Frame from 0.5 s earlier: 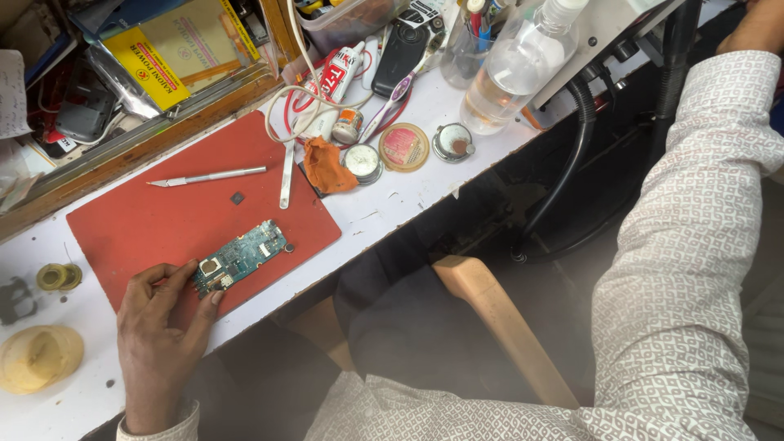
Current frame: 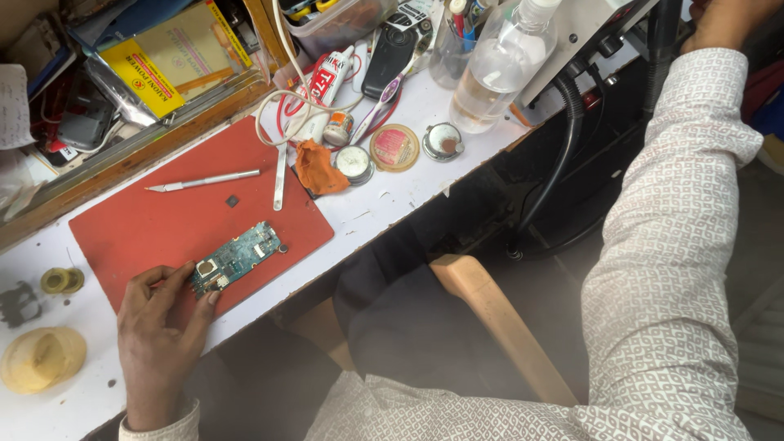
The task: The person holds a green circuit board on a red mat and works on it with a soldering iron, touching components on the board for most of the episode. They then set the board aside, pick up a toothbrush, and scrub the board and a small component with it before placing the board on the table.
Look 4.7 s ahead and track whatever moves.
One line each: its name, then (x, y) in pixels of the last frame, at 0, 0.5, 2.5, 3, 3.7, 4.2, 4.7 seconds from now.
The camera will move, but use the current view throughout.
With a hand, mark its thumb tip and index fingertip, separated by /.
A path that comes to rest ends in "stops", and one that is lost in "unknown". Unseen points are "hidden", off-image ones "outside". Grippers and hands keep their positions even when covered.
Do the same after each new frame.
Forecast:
green circuit board: (235, 258) (235, 259) (232, 262) (232, 262) (225, 266) stops
white and purple toothbrush: (390, 91) (390, 91) hidden hidden (402, 349) (319, 288) (299, 276)
left hand: (214, 294)/(188, 265) (214, 297)/(186, 270) (212, 297)/(186, 272) (212, 299)/(187, 274) (211, 301)/(187, 274) (207, 299)/(194, 276) (206, 299)/(196, 280)

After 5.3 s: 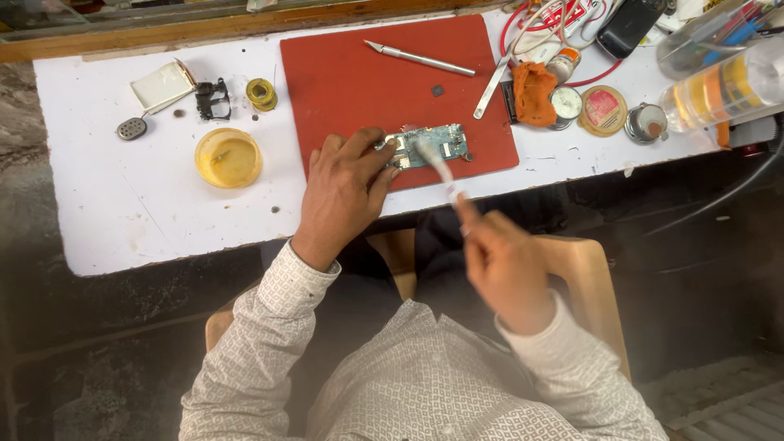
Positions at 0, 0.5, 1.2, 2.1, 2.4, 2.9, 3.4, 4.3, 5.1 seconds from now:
white and purple toothbrush: (454, 196) (434, 196) (434, 192) (438, 187) (438, 197) (424, 170) (426, 179) (451, 176) (493, 194)
left hand: (394, 171)/(393, 149) (394, 170)/(394, 149) (392, 174)/(399, 154) (394, 172)/(399, 152) (393, 173)/(401, 155) (395, 172)/(400, 154) (392, 171)/(400, 155) (392, 172)/(400, 156) (400, 172)/(382, 134)
right hand: (464, 229)/(447, 193) (456, 238)/(445, 191) (446, 239)/(438, 192) (444, 235)/(436, 192) (444, 234)/(435, 187) (435, 220)/(428, 181) (445, 221)/(435, 181) (456, 217)/(445, 179) (500, 231)/(501, 195)

